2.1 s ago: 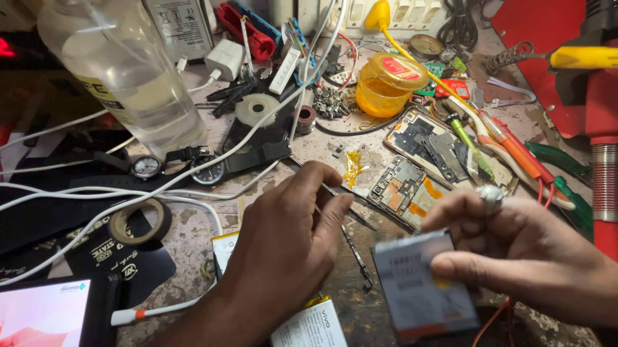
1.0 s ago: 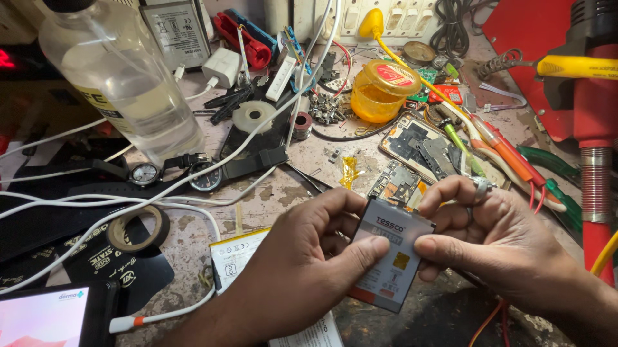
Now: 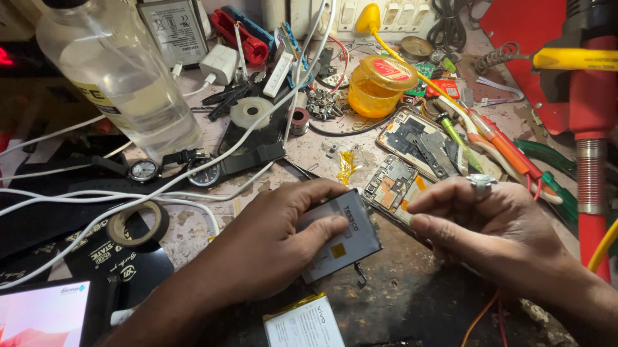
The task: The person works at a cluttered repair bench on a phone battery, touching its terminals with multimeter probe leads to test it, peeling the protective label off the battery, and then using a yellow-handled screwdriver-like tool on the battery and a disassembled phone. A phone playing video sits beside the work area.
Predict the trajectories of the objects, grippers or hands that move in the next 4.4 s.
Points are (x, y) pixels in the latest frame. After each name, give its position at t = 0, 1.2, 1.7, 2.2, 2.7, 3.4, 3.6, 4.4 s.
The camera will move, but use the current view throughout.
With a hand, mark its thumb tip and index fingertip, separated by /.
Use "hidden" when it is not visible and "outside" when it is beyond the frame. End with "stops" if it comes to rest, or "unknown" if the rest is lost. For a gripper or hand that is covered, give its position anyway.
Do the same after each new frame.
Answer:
grey Tessco phone battery: (333, 236) (338, 260) (340, 276) (329, 264) (324, 254) stops
left hand: (348, 223)/(354, 203) (349, 244)/(352, 233) (374, 266)/(368, 263) (336, 265)/(329, 249) (335, 263)/(312, 247) (347, 230)/(326, 223) (342, 216)/(328, 209) (370, 247)/(362, 238)
right hand: (424, 229)/(418, 213) (416, 238)/(416, 219) (419, 237)/(415, 223) (379, 312)/(369, 299) (413, 312)/(397, 289) (472, 345)/(465, 316) (471, 301)/(465, 274) (460, 288)/(455, 256)

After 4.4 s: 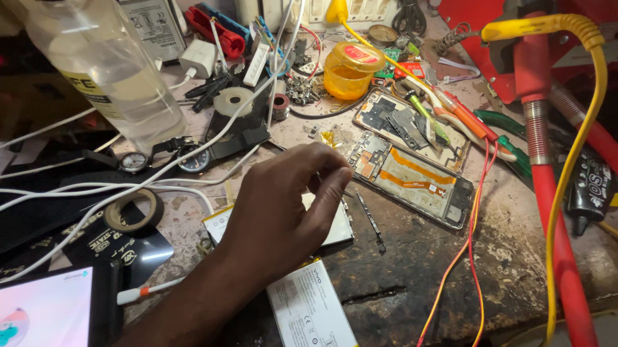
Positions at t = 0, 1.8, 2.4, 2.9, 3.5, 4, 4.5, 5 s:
red probe lead: hidden hidden (315, 174) (323, 209) (331, 225) (335, 229) (349, 255) (357, 259)
black probe lead: hidden (426, 173) (435, 181) (445, 187) (431, 206) (421, 212) (408, 219) (406, 225)
right hand: (425, 213)/(420, 190) (469, 136)/(460, 122) (433, 137)/(417, 116) (412, 154)/(398, 153) (389, 177)/(387, 171) (379, 179)/(388, 176) (378, 189)/(364, 186) (377, 189)/(366, 187)

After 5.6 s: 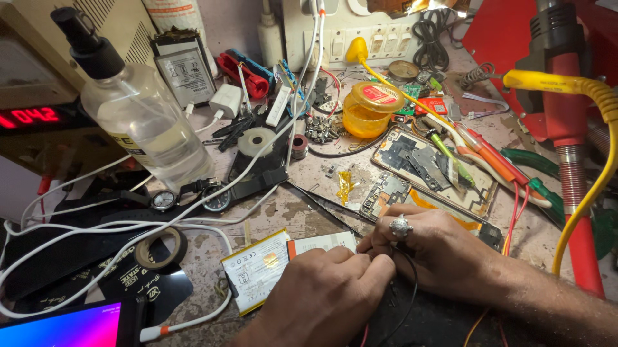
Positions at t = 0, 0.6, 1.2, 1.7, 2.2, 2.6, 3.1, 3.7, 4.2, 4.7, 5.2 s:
red probe lead: (365, 334) (361, 338) (360, 338) (337, 324) (346, 321) (346, 328) (346, 337) outside hidden hidden hidden
black probe lead: (415, 292) (415, 293) (415, 294) (424, 288) (428, 286) (422, 293) (418, 294) (422, 298) (420, 295) (423, 298) (424, 304)
left hand: (371, 286)/(367, 283) (369, 293)/(364, 286) (367, 289)/(365, 287) (354, 272)/(362, 251) (364, 265)/(364, 251) (380, 289)/(372, 288) (379, 293)/(370, 290) (372, 285)/(369, 283) (377, 290)/(369, 290) (379, 294)/(370, 289) (378, 300)/(370, 293)
right hand: (386, 249)/(370, 248) (379, 252)/(377, 253) (381, 254)/(374, 255) (387, 245)/(403, 248) (390, 241)/(404, 247) (378, 246)/(394, 248) (378, 250)/(381, 250) (383, 254)/(370, 249) (380, 254)/(373, 248) (384, 259)/(379, 254) (390, 276)/(373, 258)

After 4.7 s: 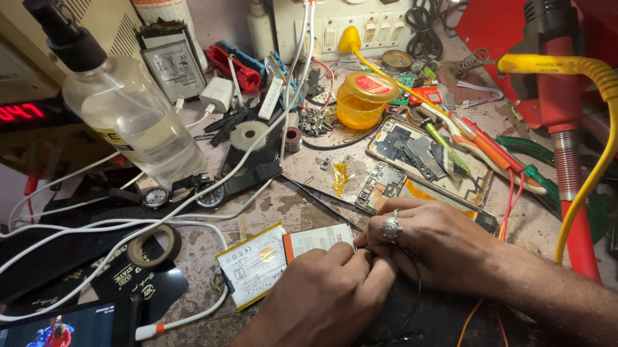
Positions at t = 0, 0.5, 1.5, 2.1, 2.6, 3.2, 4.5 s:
grey Tessco phone battery: (322, 253) (322, 253) (322, 253) (322, 253) (327, 251) (330, 253) (354, 247)
red probe lead: hidden hidden (338, 344) (299, 281) hidden hidden hidden
left hand: (375, 285)/(366, 280) (374, 291)/(366, 284) (358, 281)/(356, 276) (288, 231)/(296, 215) (345, 280)/(329, 226) (350, 287)/(335, 237) (360, 263)/(359, 243)
right hand: (380, 250)/(374, 245) (385, 267)/(368, 249) (379, 251)/(370, 245) (399, 297)/(379, 305) (391, 265)/(364, 257) (401, 239)/(377, 233) (414, 238)/(409, 205)

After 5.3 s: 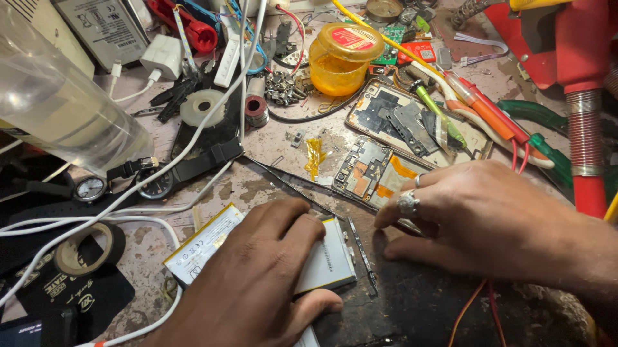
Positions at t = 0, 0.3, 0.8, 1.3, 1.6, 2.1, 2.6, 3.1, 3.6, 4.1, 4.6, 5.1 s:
grey Tessco phone battery: (311, 257) (316, 256) (322, 250) (321, 252) (322, 252) (323, 255) (324, 255) (325, 254) (324, 256) (324, 256) (313, 257) (282, 264)
left hand: (333, 310)/(319, 226) (338, 301)/(328, 230) (342, 296)/(329, 229) (343, 296)/(329, 231) (344, 296)/(330, 230) (343, 301)/(330, 233) (347, 299)/(330, 231) (346, 298)/(331, 230) (345, 301)/(332, 232) (342, 303)/(333, 233) (333, 304)/(326, 223) (309, 308)/(297, 214)
right hand: (388, 257)/(376, 223) (383, 266)/(367, 231) (386, 267)/(367, 230) (387, 266)/(370, 230) (387, 266)/(369, 231) (387, 266)/(368, 231) (385, 266)/(369, 232) (385, 267)/(373, 229) (388, 265)/(372, 230) (385, 265)/(367, 232) (367, 235)/(355, 232) (350, 241)/(349, 221)

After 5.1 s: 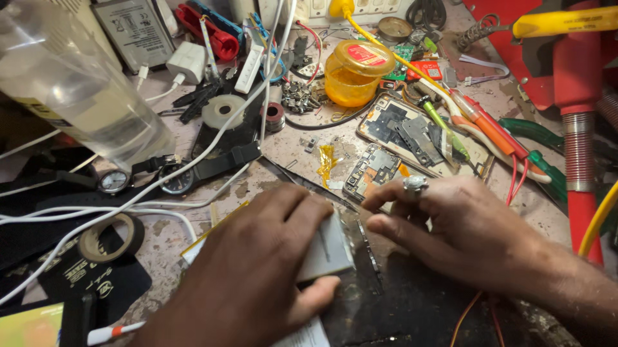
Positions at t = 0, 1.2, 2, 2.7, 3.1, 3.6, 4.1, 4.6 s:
grey Tessco phone battery: (314, 247) (330, 243) (302, 265) (325, 247) (321, 246) stops
dark metal tweezers: (318, 184) (318, 184) (293, 196) (312, 169) (323, 169) (329, 169) stops
left hand: (331, 291)/(323, 207) (340, 308)/(331, 201) (309, 344)/(301, 254) (337, 341)/(323, 272) (313, 299)/(298, 254) outside/(44, 121) outside/(121, 127) unknown
right hand: (370, 233)/(367, 216) (364, 242)/(362, 253) (351, 250)/(343, 224) (321, 212)/(333, 189) (330, 187)/(344, 171) (424, 26)/(423, 3) (437, 62)/(442, 50) (306, 103)/(333, 59)

